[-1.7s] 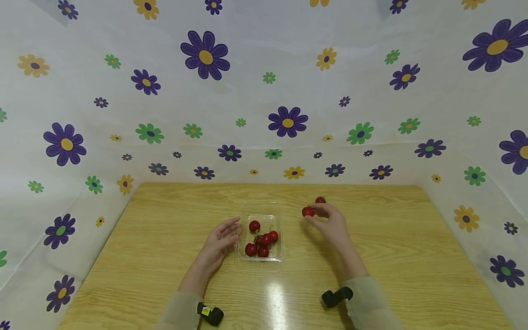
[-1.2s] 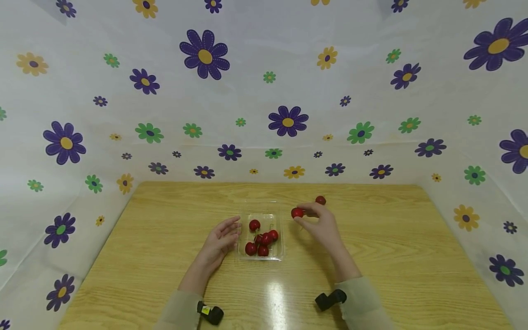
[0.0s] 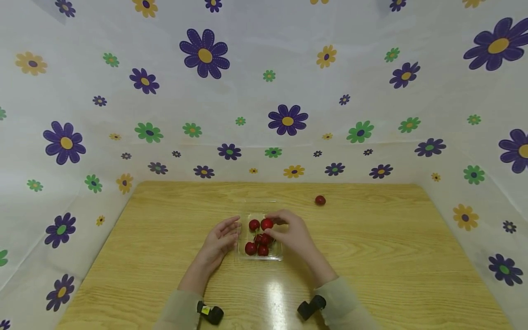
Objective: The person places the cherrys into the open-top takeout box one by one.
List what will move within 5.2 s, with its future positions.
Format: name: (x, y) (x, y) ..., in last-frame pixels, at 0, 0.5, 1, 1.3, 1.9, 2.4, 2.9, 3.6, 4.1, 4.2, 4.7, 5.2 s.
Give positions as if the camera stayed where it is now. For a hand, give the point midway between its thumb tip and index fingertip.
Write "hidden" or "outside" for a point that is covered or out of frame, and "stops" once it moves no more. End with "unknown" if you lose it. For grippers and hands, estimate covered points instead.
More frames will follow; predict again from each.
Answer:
right hand: (267, 222) (265, 226) (265, 225) (265, 225) (269, 222) (283, 213) (296, 208) (310, 202) (317, 199) (318, 199) (323, 197) (324, 198)

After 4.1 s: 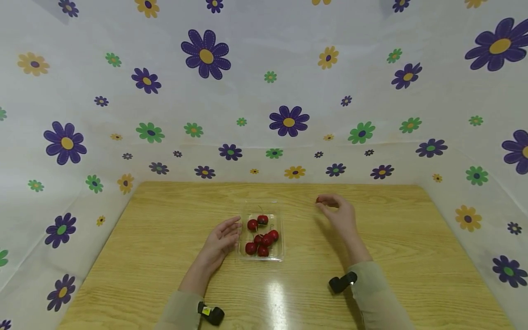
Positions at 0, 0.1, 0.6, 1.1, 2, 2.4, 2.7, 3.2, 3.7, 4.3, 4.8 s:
red cherry: (319, 200) (319, 200) (319, 200) (321, 201) (321, 201) (321, 200) (322, 201) (320, 202) (308, 204) (292, 207) (278, 212)
right hand: (318, 200) (319, 199) (324, 197) (325, 199) (321, 199) (322, 199) (322, 199) (319, 202) (309, 204) (293, 206) (280, 211)

